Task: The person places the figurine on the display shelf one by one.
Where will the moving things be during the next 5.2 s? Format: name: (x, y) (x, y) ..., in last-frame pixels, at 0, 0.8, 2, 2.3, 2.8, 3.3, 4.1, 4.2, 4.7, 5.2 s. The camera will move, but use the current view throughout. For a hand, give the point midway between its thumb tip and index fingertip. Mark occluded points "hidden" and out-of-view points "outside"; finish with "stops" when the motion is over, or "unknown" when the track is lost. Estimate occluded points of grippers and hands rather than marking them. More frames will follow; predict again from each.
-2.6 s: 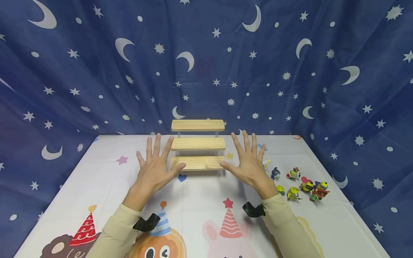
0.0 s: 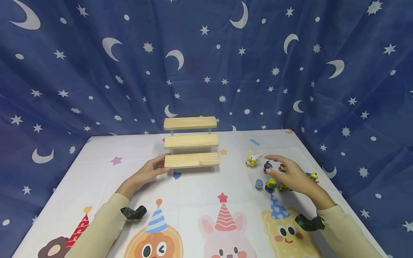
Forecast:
yellow Pikachu figurine with white hood: (253, 159) (253, 159) (253, 159) (252, 159) (251, 158) (244, 147) (227, 137) (226, 135) (211, 125) (196, 117)
right hand: (265, 163) (270, 152) (257, 156) (256, 156) (254, 154) (248, 145) (233, 134) (231, 132) (217, 121) (201, 114)

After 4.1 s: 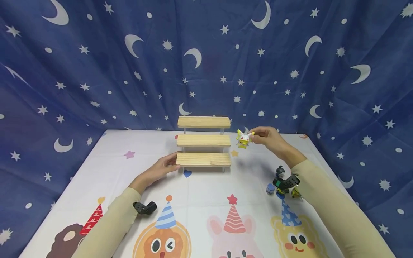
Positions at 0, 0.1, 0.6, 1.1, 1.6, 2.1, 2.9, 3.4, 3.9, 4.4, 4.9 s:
yellow Pikachu figurine with white hood: (244, 139) (242, 137) (228, 126) (212, 117) (200, 115) (190, 114) (183, 115) stops
right hand: (248, 136) (245, 134) (232, 121) (216, 114) (203, 110) (193, 110) (186, 110) (185, 110) (186, 108) (191, 106) (203, 105)

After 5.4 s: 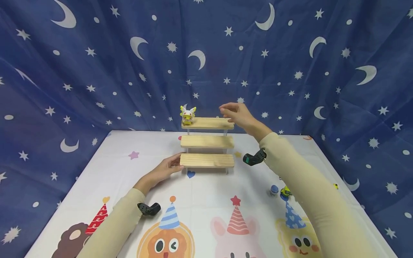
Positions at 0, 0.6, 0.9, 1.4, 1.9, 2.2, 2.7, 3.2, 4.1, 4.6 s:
small dark purple Kuromi figurine: hidden hidden (284, 174) (284, 174) (284, 174) (284, 174) (284, 174) (284, 174) (275, 157) (264, 147)
right hand: (219, 110) (238, 122) (250, 132) (267, 146) (276, 160) (280, 165) (283, 169) (282, 172) (275, 153) (264, 144)

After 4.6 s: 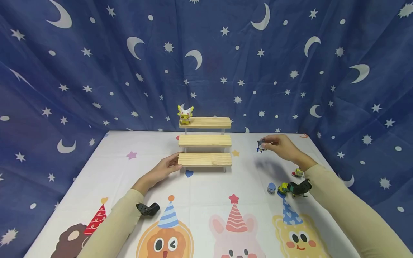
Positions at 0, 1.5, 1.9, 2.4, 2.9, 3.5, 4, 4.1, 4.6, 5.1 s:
small dark purple Kuromi figurine: (261, 145) (233, 127) (224, 124) (214, 119) (204, 118) stops
right hand: (260, 143) (233, 125) (224, 118) (214, 113) (204, 112) (203, 114) (203, 114) (203, 115) (204, 114) (219, 112)

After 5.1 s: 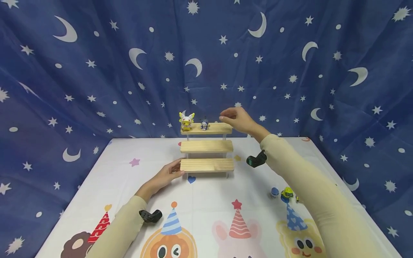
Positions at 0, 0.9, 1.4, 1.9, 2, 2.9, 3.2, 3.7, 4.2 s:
right hand: (219, 117) (248, 134) (268, 140) (286, 142) (287, 146) (302, 161) (303, 166) (303, 171) (302, 171)

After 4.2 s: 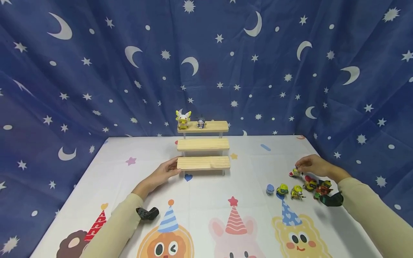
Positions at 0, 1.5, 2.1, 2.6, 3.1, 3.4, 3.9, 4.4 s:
small yellow, white and red figurine with brown top: (296, 171) (278, 147) (266, 144) (258, 141) (247, 136) (241, 133) (235, 128) (228, 123)
right hand: (297, 168) (278, 142) (266, 138) (257, 135) (246, 130) (241, 128) (234, 122) (227, 116)

